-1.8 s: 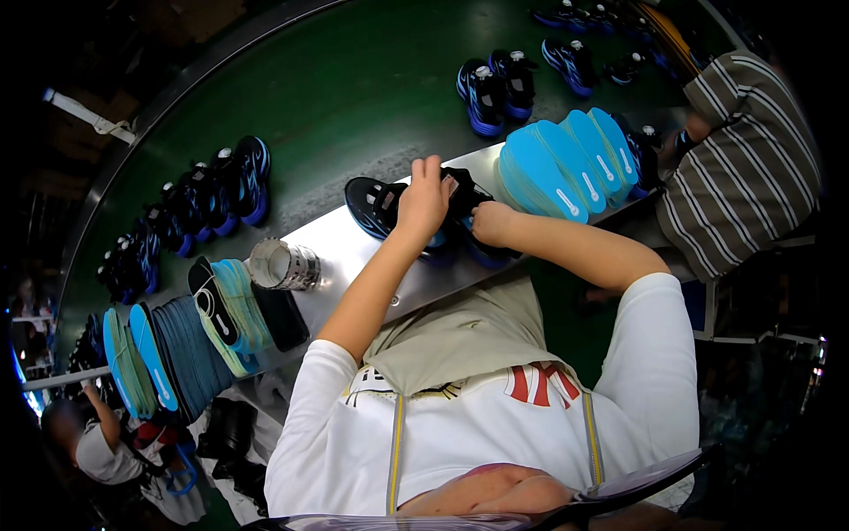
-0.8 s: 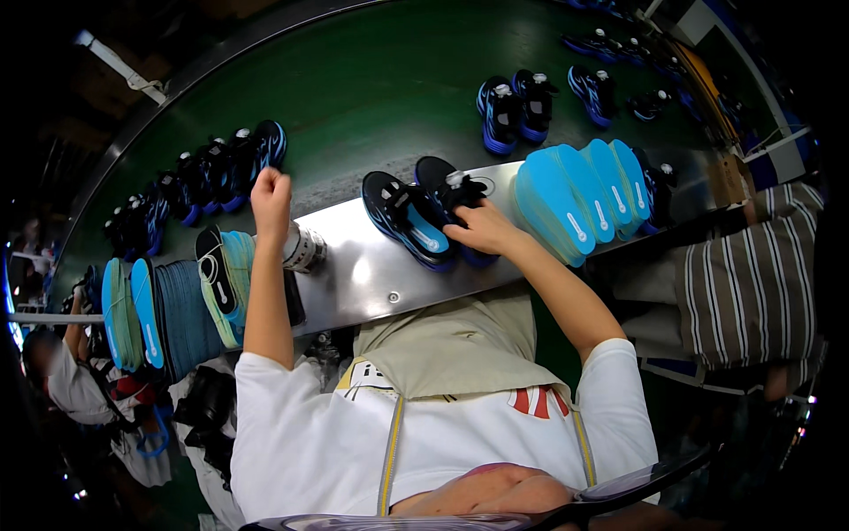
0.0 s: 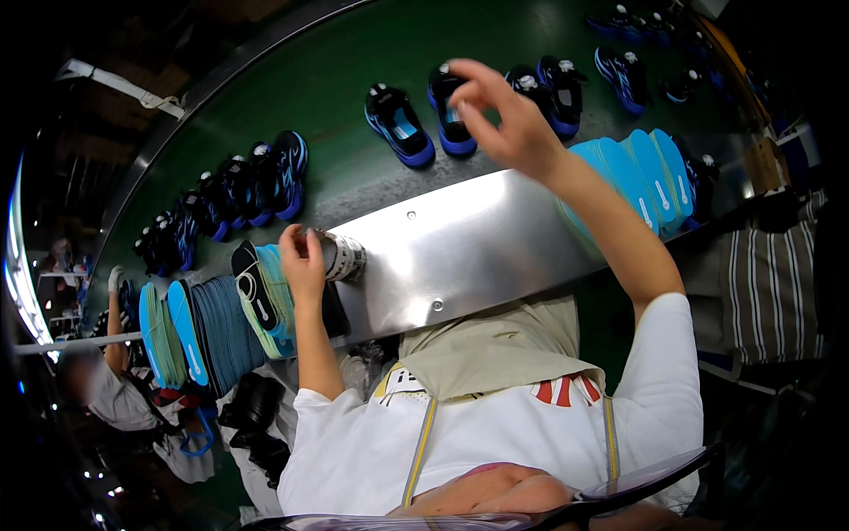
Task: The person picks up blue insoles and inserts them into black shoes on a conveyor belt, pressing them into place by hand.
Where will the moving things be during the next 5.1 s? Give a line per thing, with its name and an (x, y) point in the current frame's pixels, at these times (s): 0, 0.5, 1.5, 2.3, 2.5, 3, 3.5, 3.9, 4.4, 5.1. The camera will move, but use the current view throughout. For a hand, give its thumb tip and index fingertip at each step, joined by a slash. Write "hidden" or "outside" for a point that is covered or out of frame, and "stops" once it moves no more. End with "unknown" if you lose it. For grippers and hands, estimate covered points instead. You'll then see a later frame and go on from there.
black and blue shoe: (525, 90) (525, 90) (499, 171) (465, 242) (462, 243) (462, 241) (450, 229) (459, 236) (461, 235) (470, 240)
black and blue shoe: (561, 96) (561, 96) (534, 162) (511, 205) stops
blue insole: hidden hidden (591, 189) (521, 206) (487, 258) (480, 244) (466, 228) (474, 234) (477, 240) (481, 248)
left hand: (311, 233)/(301, 226) (498, 144)/(492, 116) (504, 162)/(478, 172) (458, 220)/(439, 197) (450, 200)/(444, 202) (451, 196)/(443, 195) (454, 200)/(447, 198) (454, 206)/(451, 209) (459, 205)/(459, 209) (469, 227)/(462, 204)
right hand: (466, 113)/(454, 72) (689, 328)/(679, 291) (595, 225)/(603, 206) (557, 250)/(563, 250) (512, 277)/(518, 276) (499, 275)/(500, 272) (473, 247)/(474, 242) (493, 261)/(495, 255) (490, 256)/(488, 250) (480, 289)/(494, 271)

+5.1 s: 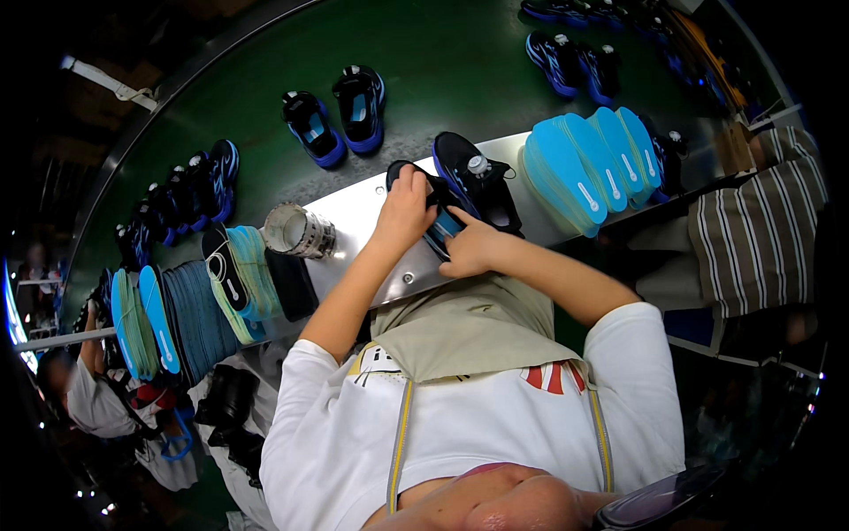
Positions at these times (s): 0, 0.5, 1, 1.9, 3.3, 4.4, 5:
left hand: (431, 205)/(423, 180) (418, 195)/(417, 181) (420, 199)/(417, 184) (422, 193)/(418, 181) (483, 144)/(468, 149) (491, 148)/(471, 161) (492, 153)/(471, 164)
right hand: (446, 266)/(459, 250) (572, 164)/(581, 144) (508, 214)/(501, 194) (439, 269)/(432, 219) (562, 198)/(561, 202) (499, 202)/(499, 200) (507, 213)/(510, 209)

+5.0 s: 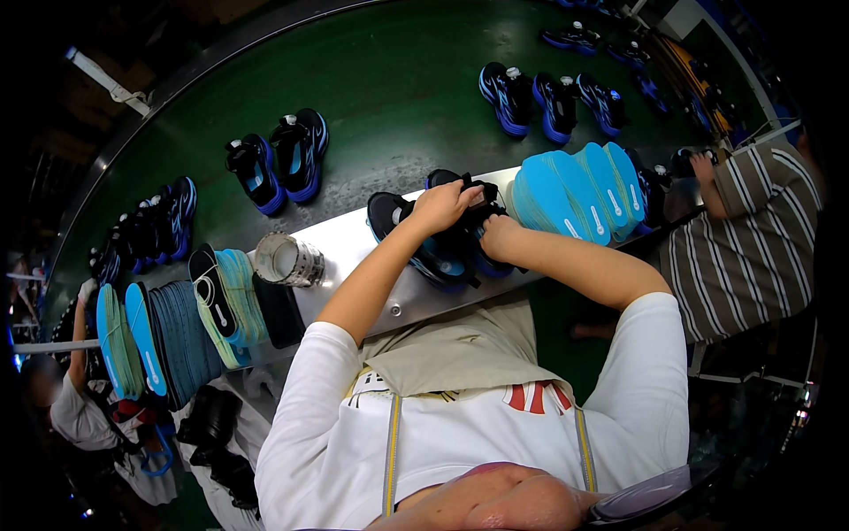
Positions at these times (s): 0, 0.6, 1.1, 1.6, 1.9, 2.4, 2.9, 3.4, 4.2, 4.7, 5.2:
black and blue shoe: (418, 243) (418, 243) (418, 243) (395, 141) (368, 119) stops
black and blue shoe: (471, 222) (476, 219) (469, 210) (446, 140) (415, 119) stops
black and blue shoe: (505, 98) (505, 98) (505, 98) (505, 98) (505, 98) (505, 98) (512, 90) (518, 111) (459, 228) (451, 242) (445, 226)
black and blue shoe: (556, 106) (556, 106) (556, 106) (556, 106) (556, 106) (556, 106) (556, 106) (530, 101) (497, 208) stops
blue insole: (435, 259) (435, 259) (435, 259) (409, 149) (374, 122) stops
blue insole: hidden (484, 234) (460, 191) (434, 148) (418, 122) stops
blue insole: hidden hidden hidden hidden hidden hidden hidden hidden (588, 182) (490, 240) (456, 213)
left hand: (479, 189)/(457, 199) (472, 212)/(475, 189) (407, 146)/(410, 150) (256, 240)/(252, 247) (265, 236)/(259, 244) (318, 178)/(310, 174) (516, 135)/(517, 99) (517, 113)/(500, 114) (483, 257)/(484, 235) (448, 178)/(440, 184) (450, 185)/(449, 184)
right hand: (491, 247)/(493, 242) (475, 262)/(493, 262) (460, 250)/(477, 228) (434, 140)/(438, 134) (482, 119)/(481, 103) (552, 236)/(561, 207) (544, 234)/(554, 205) (545, 228)/(555, 202) (595, 196)/(605, 181) (516, 260)/(521, 260) (457, 233)/(461, 228)

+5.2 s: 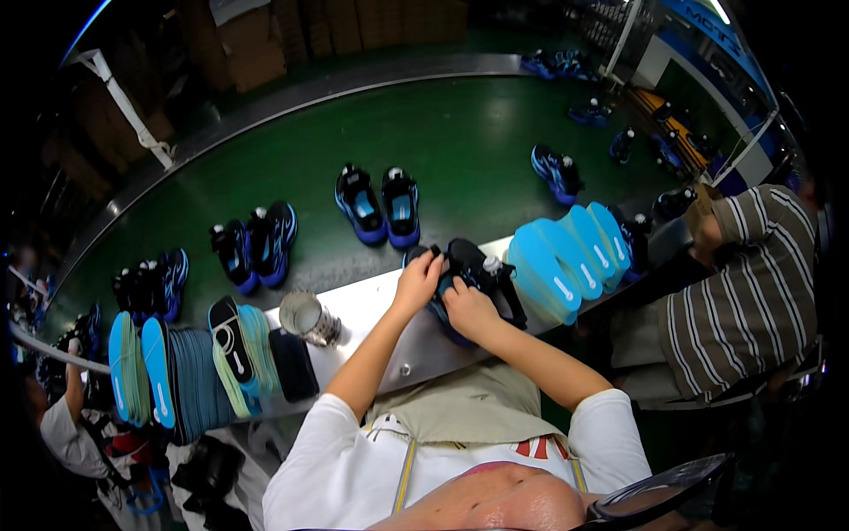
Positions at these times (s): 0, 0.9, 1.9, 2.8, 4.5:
blue insole: (447, 285) hidden (461, 298) hidden (454, 318)
left hand: (440, 260)/(439, 259) (442, 264)/(436, 270) (435, 281)/(436, 260) (449, 276)/(440, 251) (503, 252)/(493, 239)
right hand: (449, 304)/(453, 300) (457, 312)/(460, 311) (452, 338)/(448, 317) (424, 320)/(420, 286) (545, 298)/(547, 302)

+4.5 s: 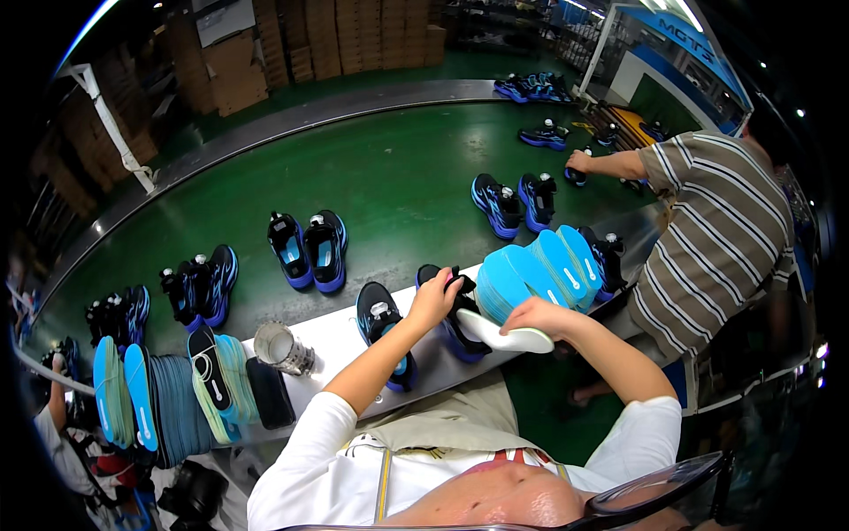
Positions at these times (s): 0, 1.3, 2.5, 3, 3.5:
black and blue shoe: (455, 315) (460, 315) (462, 314) (469, 311) (423, 307)
left hand: (459, 282)/(450, 269) (464, 287)/(458, 287) (456, 300)/(456, 286) (459, 289)/(457, 281) (275, 317)/(268, 321)
right hand: (501, 328)/(504, 331) (471, 326)/(471, 324) (461, 357)/(467, 336) (452, 342)/(466, 317) (400, 335)/(415, 312)

